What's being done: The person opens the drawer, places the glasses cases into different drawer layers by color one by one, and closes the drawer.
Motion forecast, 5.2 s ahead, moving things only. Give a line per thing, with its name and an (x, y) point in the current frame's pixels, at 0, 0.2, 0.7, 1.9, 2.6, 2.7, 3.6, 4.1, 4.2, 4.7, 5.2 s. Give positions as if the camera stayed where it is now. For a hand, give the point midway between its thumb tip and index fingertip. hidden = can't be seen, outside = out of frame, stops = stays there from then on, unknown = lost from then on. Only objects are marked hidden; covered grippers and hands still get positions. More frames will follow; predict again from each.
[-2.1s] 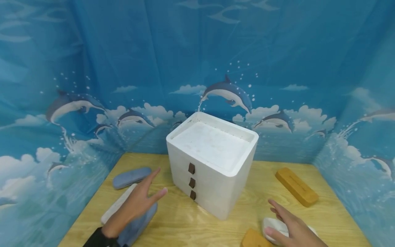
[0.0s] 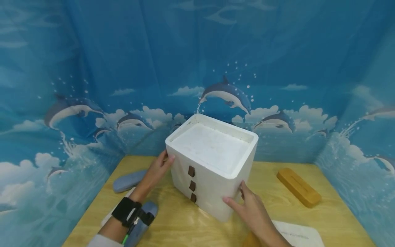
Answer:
white three-drawer cabinet: (211, 166) (211, 167) (213, 167) (220, 163) (225, 159) stops
white drawer with brown pull tab: (191, 172) (193, 172) (197, 174) (214, 173) (223, 170) stops
left hand: (170, 152) (171, 153) (173, 157) (183, 163) (188, 165) (189, 166) (188, 165) (189, 150) (189, 147) (190, 140) (190, 141)
right hand: (232, 188) (233, 188) (237, 185) (247, 178) (254, 173) (254, 173) (256, 171) (257, 181) (256, 181) (236, 176) (223, 175)

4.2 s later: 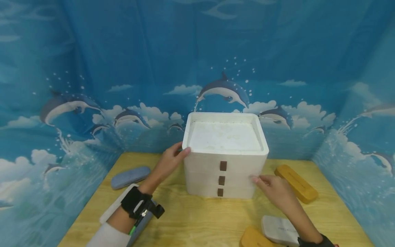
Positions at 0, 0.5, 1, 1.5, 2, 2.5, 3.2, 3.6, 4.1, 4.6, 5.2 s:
white drawer with brown pull tab: (223, 165) (223, 165) (224, 166) (224, 166) (224, 168) (225, 171) (225, 174) (225, 175) (225, 177) (225, 177) (227, 174)
right hand: (254, 178) (234, 173) (221, 172) (220, 174) (221, 175) (221, 180) (221, 185) (221, 188) (220, 191) (221, 191) (223, 187)

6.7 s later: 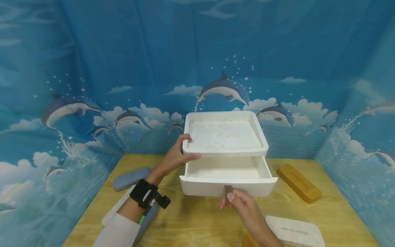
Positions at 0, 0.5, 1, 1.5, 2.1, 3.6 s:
white drawer with brown pull tab: (228, 181) (229, 183) (229, 186) (228, 190) stops
left hand: (194, 147) (194, 147) (194, 147) (194, 147) (194, 147) (189, 136)
right hand: (225, 200) (224, 203) (225, 209) (225, 216) (226, 218) (243, 239)

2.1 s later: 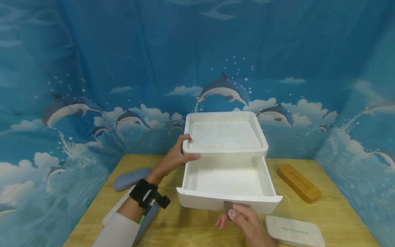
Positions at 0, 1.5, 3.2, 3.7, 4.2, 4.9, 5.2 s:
yellow glasses case: hidden (255, 240) hidden hidden hidden (303, 186) (284, 169)
left hand: (194, 147) (189, 136) stops
right hand: (226, 218) (243, 239) unknown

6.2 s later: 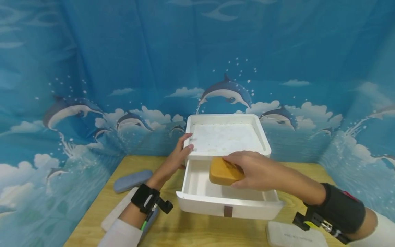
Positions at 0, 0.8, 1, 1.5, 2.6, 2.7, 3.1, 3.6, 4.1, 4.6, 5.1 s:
right hand: (225, 173) (219, 176) (219, 174) (220, 175) (255, 166) (260, 164) (279, 157) (291, 166) (301, 174) (302, 182) (300, 185)

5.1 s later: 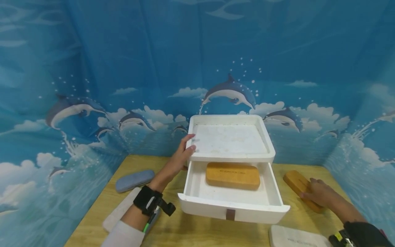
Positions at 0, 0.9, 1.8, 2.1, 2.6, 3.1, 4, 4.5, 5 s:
yellow glasses case: (306, 191) (306, 193) (313, 186) (315, 181) (317, 169) (301, 163) (245, 169) (238, 180) (238, 184)
right hand: (304, 189) (305, 198) (313, 184) (313, 178) (319, 168) (299, 164) (247, 175) (238, 184) (236, 188)

